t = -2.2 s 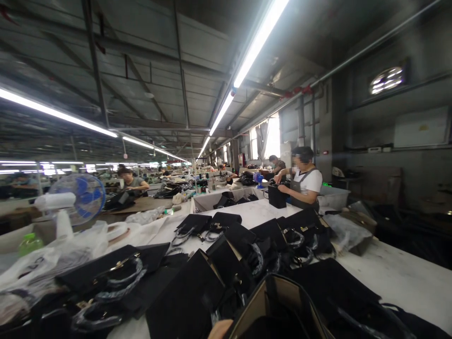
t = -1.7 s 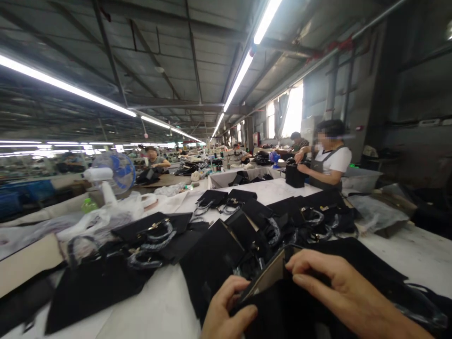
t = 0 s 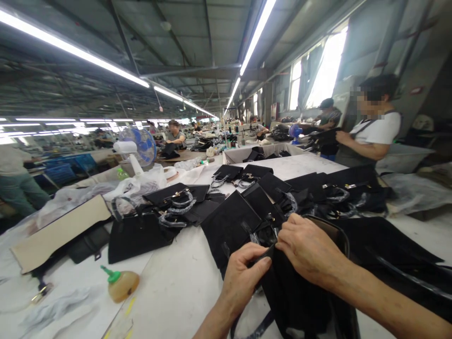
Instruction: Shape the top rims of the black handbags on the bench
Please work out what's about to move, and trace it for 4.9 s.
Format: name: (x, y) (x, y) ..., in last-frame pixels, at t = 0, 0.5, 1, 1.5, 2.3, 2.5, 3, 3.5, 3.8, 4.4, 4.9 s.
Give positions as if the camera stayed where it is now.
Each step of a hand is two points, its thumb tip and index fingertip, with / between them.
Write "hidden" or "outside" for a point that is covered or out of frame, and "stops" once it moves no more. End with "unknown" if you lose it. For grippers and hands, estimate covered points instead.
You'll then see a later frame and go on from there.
black handbag with tan lining: (311, 297) (316, 293) (321, 289) (326, 305) (325, 302) (325, 301) (326, 303) (327, 303) (328, 303) (323, 297) (325, 294)

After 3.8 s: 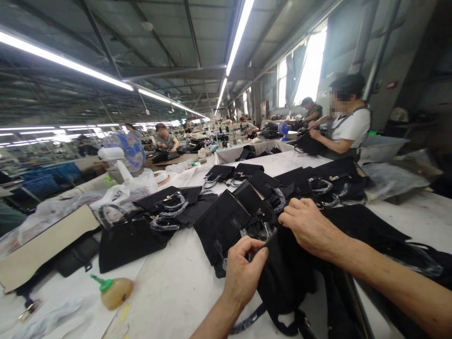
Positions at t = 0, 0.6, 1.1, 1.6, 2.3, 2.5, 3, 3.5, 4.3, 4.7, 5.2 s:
black handbag with tan lining: (307, 280) (303, 275) (306, 273) (308, 273) (312, 272) (314, 273) (310, 268) (319, 272) (313, 267) (299, 265) (316, 256)
left hand: (265, 249)/(268, 253) (282, 236)/(280, 237) (278, 233)/(277, 237) (279, 233)/(276, 238) (283, 236)/(280, 237) (284, 238)/(279, 237) (295, 222)/(292, 229) (300, 224)/(304, 220) (303, 218)/(298, 223) (271, 209)/(269, 218) (303, 220)/(306, 209)
right hand: (289, 222)/(286, 229) (292, 223)/(290, 229) (297, 216)/(294, 217) (295, 215)/(294, 219) (301, 216)/(298, 219) (301, 216)/(299, 219) (306, 216)/(300, 214) (317, 214)/(309, 212) (316, 211)/(308, 210) (349, 289)/(349, 244) (353, 261)/(356, 249)

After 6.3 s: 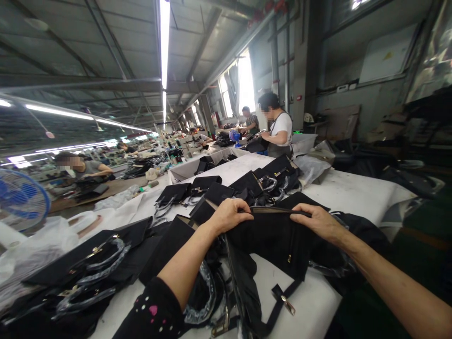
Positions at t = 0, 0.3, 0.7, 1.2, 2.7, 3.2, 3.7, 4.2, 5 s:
left hand: (253, 217)/(249, 216) (254, 215)/(248, 215) (252, 210)/(246, 213) (251, 208)/(246, 211) (252, 209)/(247, 210) (249, 207)/(245, 209) (252, 210)/(246, 207) (234, 227)/(235, 219) (235, 226)/(236, 220)
right hand: (290, 216)/(293, 218) (290, 216)/(293, 217) (289, 216)/(291, 216) (280, 213)/(285, 214) (281, 214)/(286, 217) (268, 209)/(271, 211) (264, 208)/(269, 210) (267, 211)/(270, 214) (249, 214)/(246, 213)

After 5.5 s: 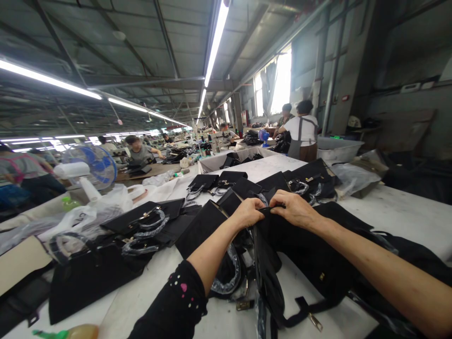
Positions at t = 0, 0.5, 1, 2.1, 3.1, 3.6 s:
left hand: (266, 217)/(266, 213) (264, 218)/(266, 213) (265, 218)/(267, 214) (267, 210)/(267, 211) (268, 209)/(267, 211) (264, 208)/(262, 212)
right hand: (273, 210)/(272, 209) (273, 212)/(275, 214) (272, 208)/(275, 210) (281, 208)/(279, 207) (284, 249)/(283, 242) (278, 251)/(281, 249)

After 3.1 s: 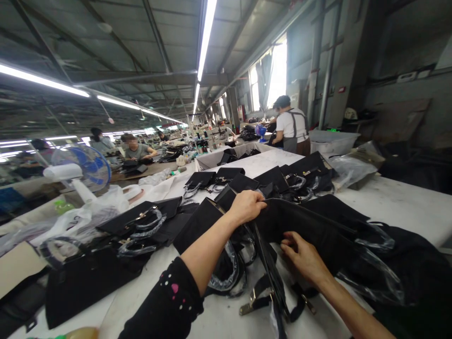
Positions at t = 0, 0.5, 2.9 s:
black handbag with tan lining: (291, 240) (286, 247) (275, 256)
left hand: (265, 204)/(264, 206) (261, 203)/(258, 207) (246, 208)/(247, 213)
right hand: (281, 244)/(281, 236) (276, 245)/(279, 243) (268, 236)/(271, 237)

